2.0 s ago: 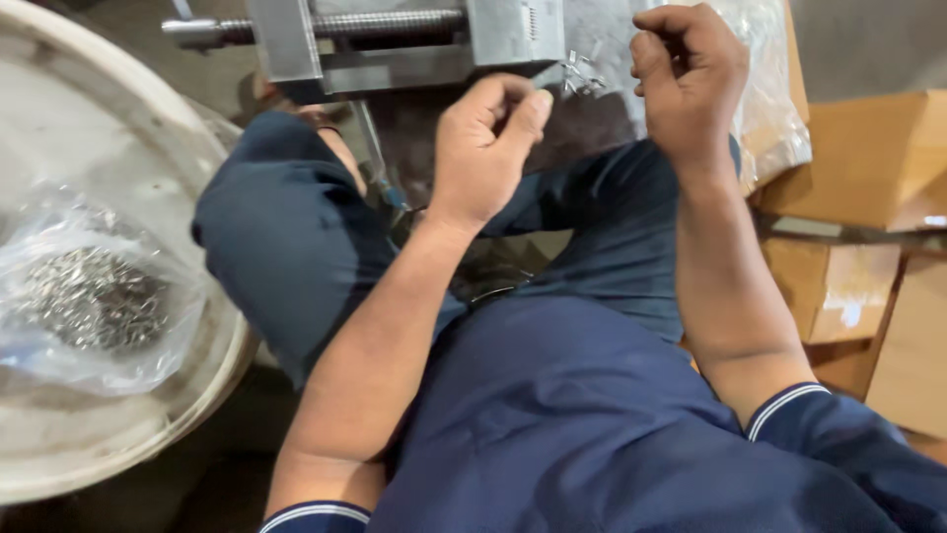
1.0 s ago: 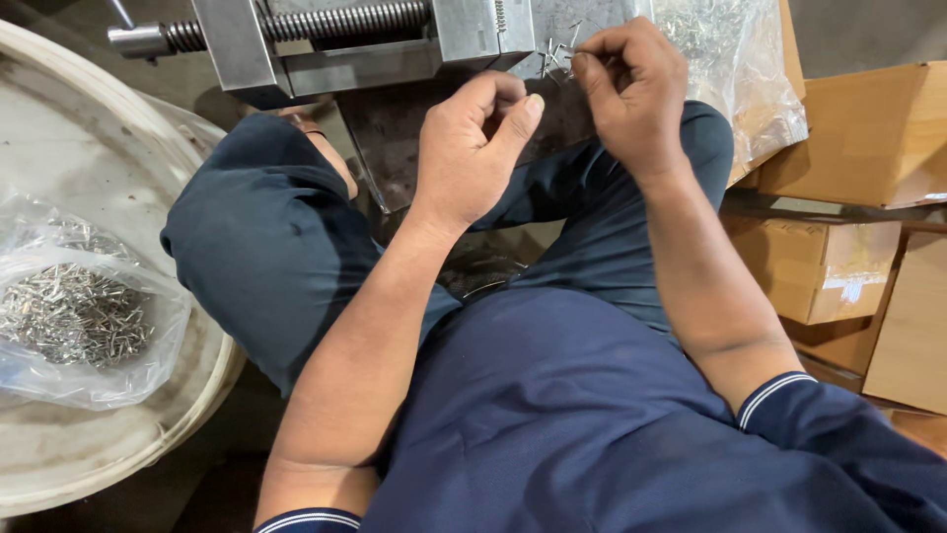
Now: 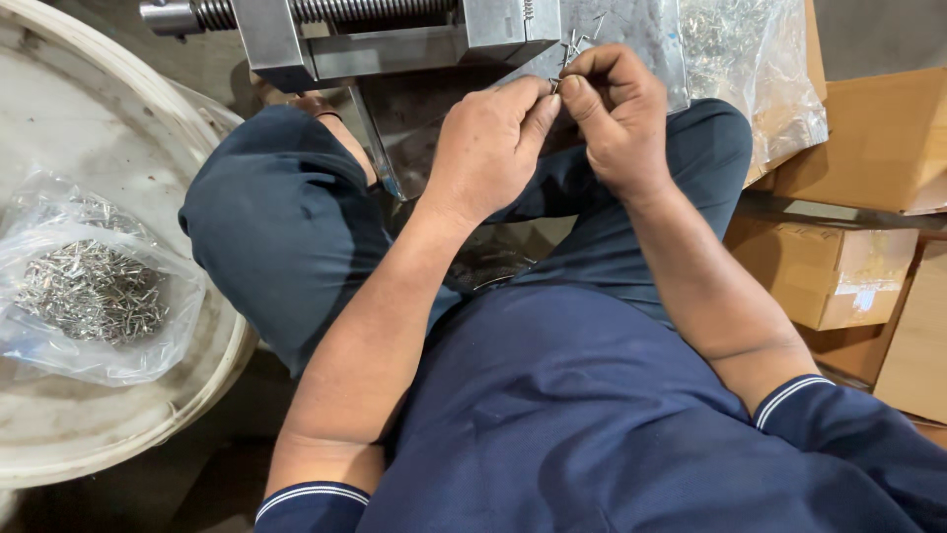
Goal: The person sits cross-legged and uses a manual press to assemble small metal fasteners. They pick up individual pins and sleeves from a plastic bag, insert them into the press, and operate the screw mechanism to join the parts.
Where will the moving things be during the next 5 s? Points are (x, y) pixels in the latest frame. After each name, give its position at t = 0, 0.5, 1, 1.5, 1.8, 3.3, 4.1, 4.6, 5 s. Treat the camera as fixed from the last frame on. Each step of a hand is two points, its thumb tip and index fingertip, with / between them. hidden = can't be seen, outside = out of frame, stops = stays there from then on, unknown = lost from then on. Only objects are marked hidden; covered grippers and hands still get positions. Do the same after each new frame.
small metal pin: (556, 83) (555, 84) (570, 43) (551, 20) hidden hidden hidden hidden hidden
small metal pin: hidden hidden hidden hidden hidden (571, 102) (550, 81) (554, 20) hidden
left hand: (558, 99)/(546, 105) (552, 93)/(545, 93) (563, 91)/(554, 86) (568, 97)/(556, 79) (560, 84)/(550, 75) (570, 111)/(548, 123) (531, 77)/(541, 108) (561, 90)/(558, 67) (562, 95)/(554, 70)
right hand: (569, 81)/(573, 77) (570, 86)/(566, 68) (589, 36)/(598, 37) (566, 17)/(571, 14) (574, 28)/(571, 19) (577, 112)/(573, 117) (555, 91)/(568, 80) (571, 22)/(577, 18) (597, 17)/(594, 1)

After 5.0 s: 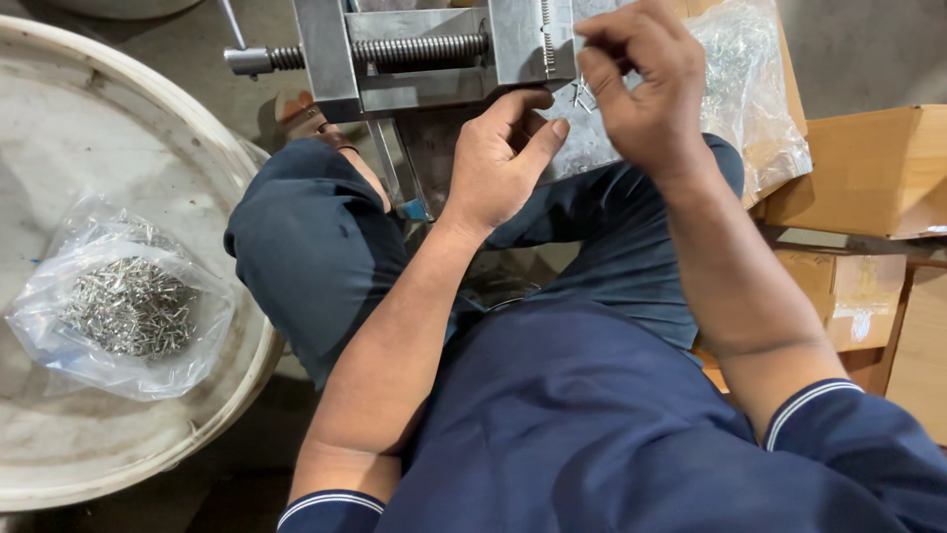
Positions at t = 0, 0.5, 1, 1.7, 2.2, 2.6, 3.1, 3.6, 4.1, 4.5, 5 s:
small metal pin: hidden hidden (590, 79) (566, 65) (556, 57) hidden hidden hidden hidden hidden hidden
small metal pin: hidden hidden hidden hidden hidden (600, 104) (590, 112) (579, 121) (567, 130) (569, 124) (559, 78)
left hand: (564, 125)/(555, 104) (565, 134)/(555, 116) (570, 128)/(562, 118) (567, 124)/(561, 107) (573, 129)/(561, 108) (560, 136)/(554, 125) (495, 155)/(490, 137) (509, 148)/(514, 143) (563, 141)/(551, 150) (566, 135)/(548, 145) (571, 127)/(566, 106)
right hand: (594, 58)/(591, 44) (627, 56)/(628, 43) (600, 84)/(611, 84) (579, 56)/(592, 59) (573, 64)/(578, 57) (621, 97)/(624, 85) (551, 127)/(563, 119) (503, 144)/(497, 145) (576, 136)/(580, 126) (580, 122)/(585, 114) (571, 78)/(578, 75)

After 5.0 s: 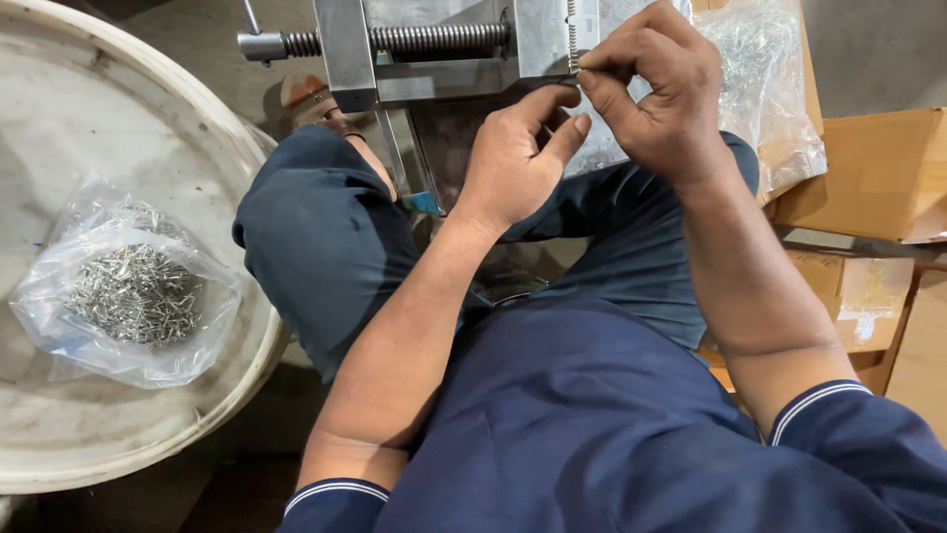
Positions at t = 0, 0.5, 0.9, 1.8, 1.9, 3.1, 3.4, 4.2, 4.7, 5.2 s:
small metal pin: hidden hidden hidden (601, 117) (597, 122) (572, 75) (572, 72) (571, 70) hidden hidden
left hand: (587, 121)/(581, 99) (584, 122)/(586, 94) (578, 124)/(571, 103) (587, 131)/(582, 102) (590, 128)/(581, 122) (590, 136)/(583, 109) (593, 140)/(582, 106) (591, 141)/(582, 123) (593, 140)/(586, 113) (589, 139)/(577, 108)
right hand: (588, 70)/(595, 67) (581, 69)/(593, 55) (637, 51)/(644, 63) (622, 116)/(618, 117) (613, 116)/(609, 120) (570, 75)/(585, 70) (571, 75)/(589, 60) (569, 78)/(593, 53) (573, 73)/(603, 31) (626, 52)/(636, 37)

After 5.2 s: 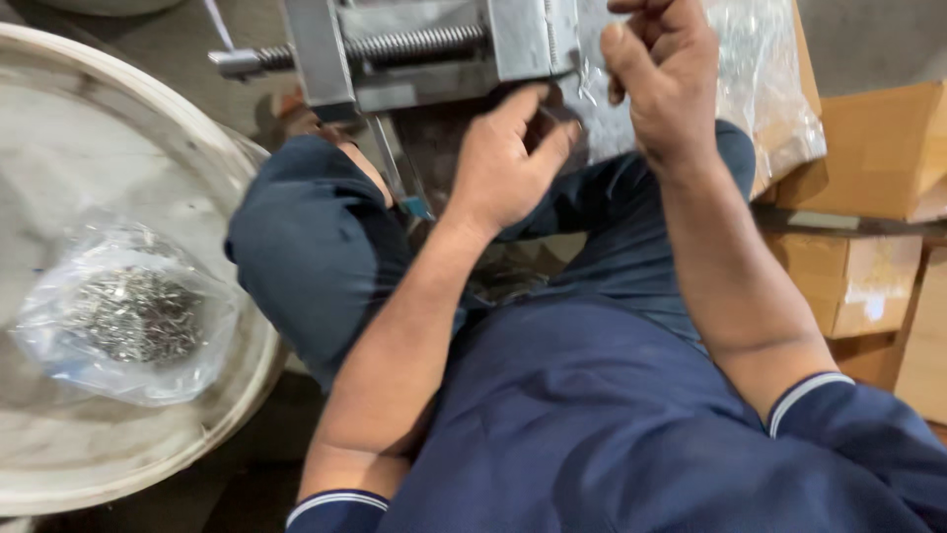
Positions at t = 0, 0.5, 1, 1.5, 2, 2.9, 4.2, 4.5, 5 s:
small metal pin: hidden (586, 79) (588, 62) (573, 101) (580, 64) (549, 13) (551, 9) (547, 13) (547, 16)
left hand: (572, 124)/(559, 92) (564, 121)/(555, 96) (568, 121)/(558, 94) (572, 114)/(570, 110) (571, 111)/(566, 97) stops
right hand: (607, 31)/(616, 15) (601, 90)/(605, 74) (601, 66)/(609, 62) (585, 99)/(598, 99) (593, 54)/(598, 57) (569, 12)/(575, 13) (578, 10)/(580, 9) (572, 10)/(574, 13) (570, 12)/(572, 15)

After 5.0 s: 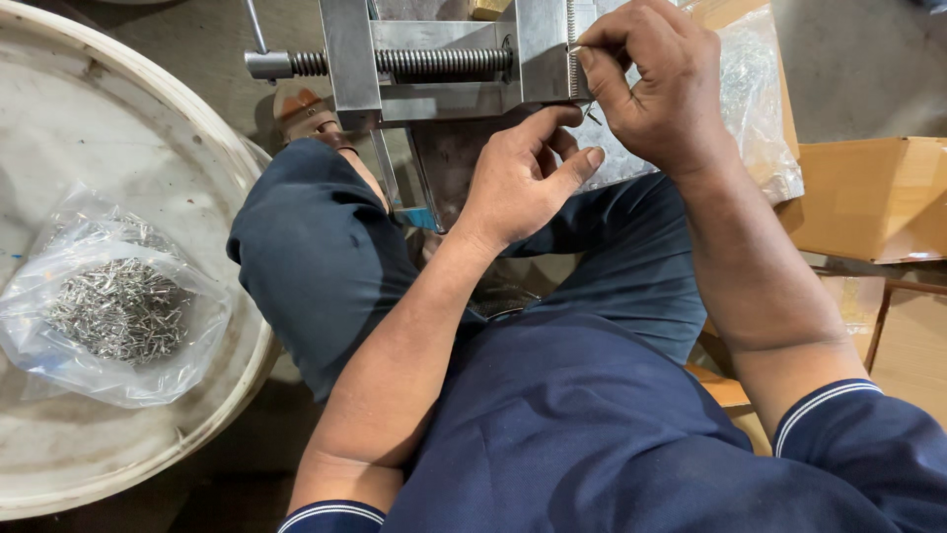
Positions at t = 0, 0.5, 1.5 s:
small metal pin: (574, 49) (631, 68) (574, 99)
right hand: (596, 48)/(598, 51) (647, 73)/(649, 72) (582, 100)/(588, 96)

